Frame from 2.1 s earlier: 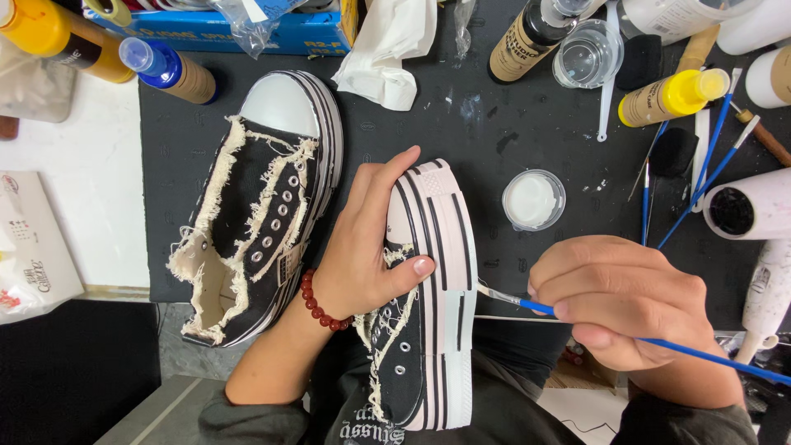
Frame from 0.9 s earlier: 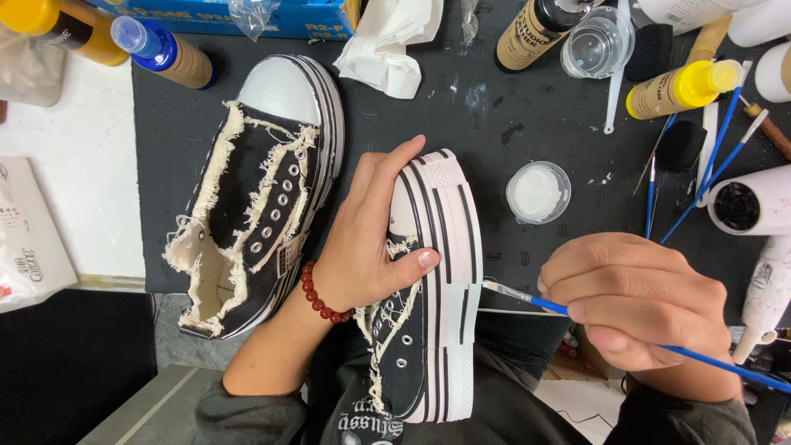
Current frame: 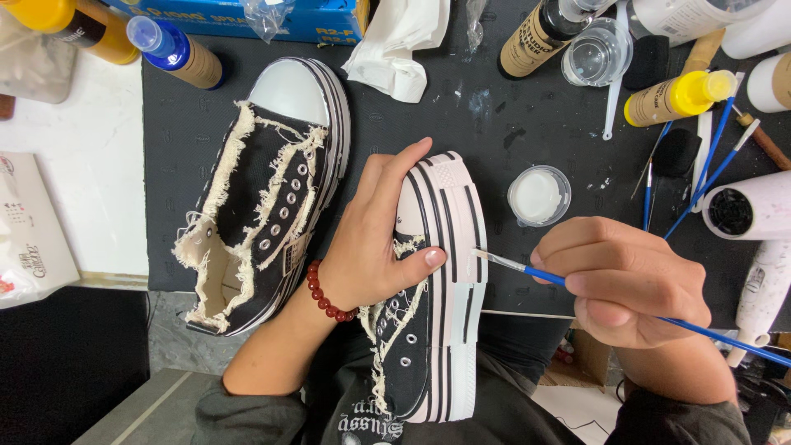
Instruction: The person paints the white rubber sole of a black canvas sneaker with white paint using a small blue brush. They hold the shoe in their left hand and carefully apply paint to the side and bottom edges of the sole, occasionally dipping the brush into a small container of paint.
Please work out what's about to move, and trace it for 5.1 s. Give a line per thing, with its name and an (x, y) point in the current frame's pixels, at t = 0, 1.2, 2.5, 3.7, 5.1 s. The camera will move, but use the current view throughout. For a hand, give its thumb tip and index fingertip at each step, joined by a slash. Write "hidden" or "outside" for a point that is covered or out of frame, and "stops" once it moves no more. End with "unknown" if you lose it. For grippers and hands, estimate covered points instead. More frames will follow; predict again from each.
small blue paintbrush: (634, 308) (655, 262) (630, 106) (633, 137) (663, 214)
left hand: (445, 256)/(418, 149) (445, 253)/(419, 143) (438, 242)/(414, 147) (439, 231)/(421, 144) (442, 253)/(418, 154)
right hand: (597, 312)/(579, 274) (611, 253)/(585, 240) (647, 88)/(612, 107) (638, 128)/(606, 137) (621, 210)/(591, 209)

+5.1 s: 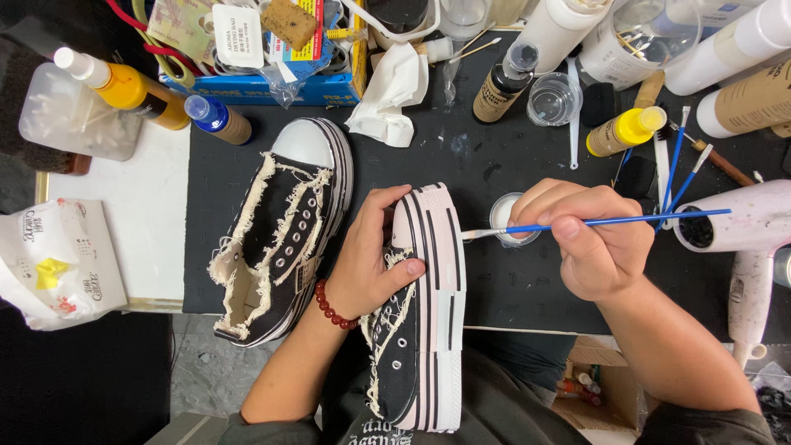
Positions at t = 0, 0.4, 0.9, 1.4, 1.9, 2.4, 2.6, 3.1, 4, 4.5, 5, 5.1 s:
small blue paintbrush: (596, 222) (595, 225) (596, 241) (609, 268) (607, 339) (599, 350) (599, 350) (602, 339) (606, 270) (596, 213) (620, 215) (660, 187)
right hand: (562, 222)/(541, 223) (560, 226)/(543, 227) (558, 237)/(542, 241) (560, 267)/(550, 266) (537, 324)/(538, 308) (535, 323)/(538, 311) (539, 325)/(543, 308) (537, 319)/(538, 301) (556, 249)/(552, 246) (570, 207)/(548, 208) (590, 206)/(572, 204) (613, 179)/(597, 184)

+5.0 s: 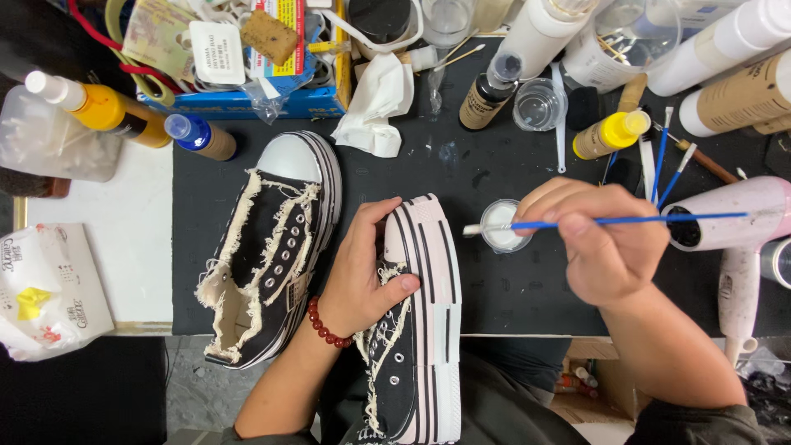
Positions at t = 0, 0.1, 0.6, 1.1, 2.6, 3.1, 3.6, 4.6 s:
small blue paintbrush: (606, 221) (644, 191) (555, 199) (576, 187) (581, 229) (587, 232) (584, 234) (589, 261)
left hand: (419, 283)/(394, 201) (419, 282)/(394, 203) (414, 289)/(390, 207) (416, 296)/(386, 213) (429, 310)/(397, 214) (429, 314)/(398, 214) (432, 318)/(399, 214) (432, 321)/(402, 215)
right hand: (576, 213)/(558, 212) (598, 185)/(582, 190) (518, 204)/(532, 208) (549, 193)/(554, 203) (561, 218)/(549, 230) (567, 214)/(553, 228) (568, 217)/(554, 229) (566, 240)/(568, 247)

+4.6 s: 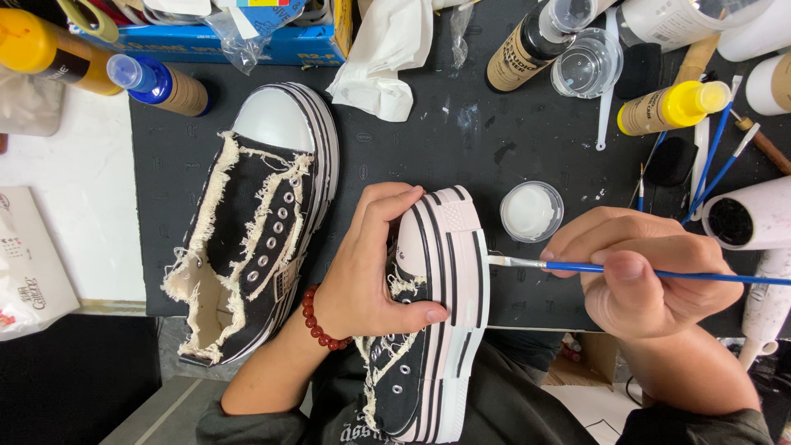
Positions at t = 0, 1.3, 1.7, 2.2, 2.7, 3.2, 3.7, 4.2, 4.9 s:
small blue paintbrush: (651, 273) (652, 310) (653, 308) (649, 318) (649, 355) (619, 390) (617, 401) (631, 379) (649, 344)
right hand: (626, 246)/(621, 250) (609, 269)/(603, 278) (619, 268)/(609, 277) (593, 279)/(593, 279) (577, 313)/(603, 310) (584, 368)/(600, 357) (583, 372)/(599, 364) (582, 352)/(593, 340) (602, 313)/(616, 303)

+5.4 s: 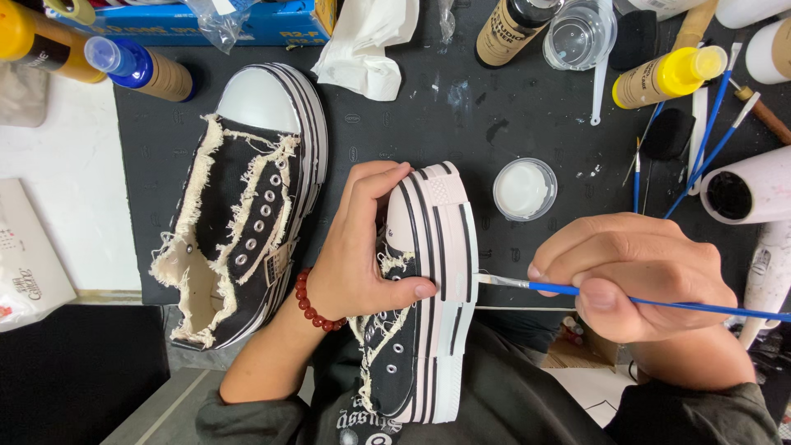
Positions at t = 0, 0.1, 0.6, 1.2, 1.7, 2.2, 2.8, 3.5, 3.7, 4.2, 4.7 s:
small blue paintbrush: (643, 300) (643, 298) (634, 301) (660, 253) (772, 166) (708, 143) (678, 249) (665, 282) (663, 270) (658, 239) (654, 249)
left hand: (434, 292)/(397, 174) (434, 294)/(397, 173) (431, 300)/(397, 179) (430, 290)/(399, 167) (429, 292)/(404, 167) (427, 303)/(406, 174) (429, 313)/(410, 184) (431, 323)/(410, 187) (431, 323)/(410, 187) (431, 329)/(409, 192) (432, 330)/(411, 193)
right hand: (585, 267)/(599, 265) (581, 266)/(596, 264) (579, 257)/(585, 258) (610, 231)/(610, 223) (719, 163)/(643, 167) (680, 159)/(631, 173) (624, 253)/(593, 248) (616, 278)/(593, 259) (618, 266)/(592, 247) (643, 234)/(613, 223) (651, 233)/(621, 230)

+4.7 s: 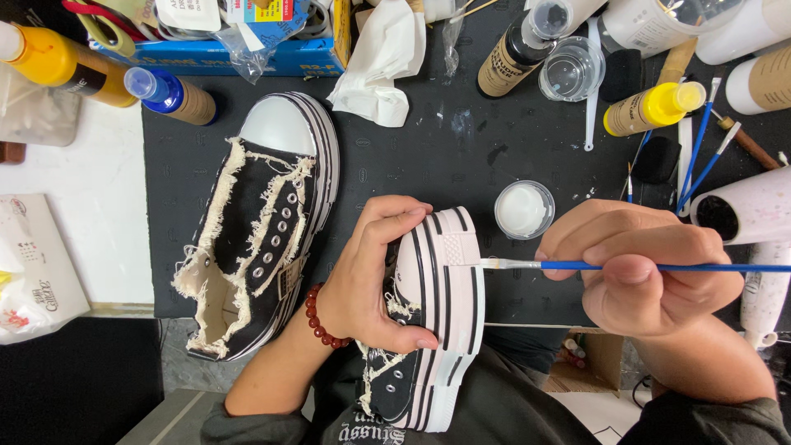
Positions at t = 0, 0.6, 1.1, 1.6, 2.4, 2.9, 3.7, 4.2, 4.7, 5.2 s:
small blue paintbrush: (644, 267) (643, 301) (645, 335) (645, 338) (635, 362) (639, 374) (625, 381) (607, 407) (572, 430) (547, 428)
left hand: (437, 346)/(419, 214) (437, 346)/(419, 212) (437, 344)/(419, 210) (439, 346)/(420, 212) (439, 344)/(420, 211) (439, 342)/(420, 209) (439, 339)/(420, 207) (441, 337)/(422, 203) (444, 332)/(421, 202) (444, 320)/(417, 200)
right hand: (640, 252)/(614, 250) (614, 293)/(592, 277) (588, 322)/(597, 288) (606, 334)/(601, 298) (562, 351)/(571, 317) (597, 361)/(600, 329) (578, 395)/(581, 342) (596, 411)/(604, 375) (538, 399)/(559, 400) (486, 437)/(515, 401)

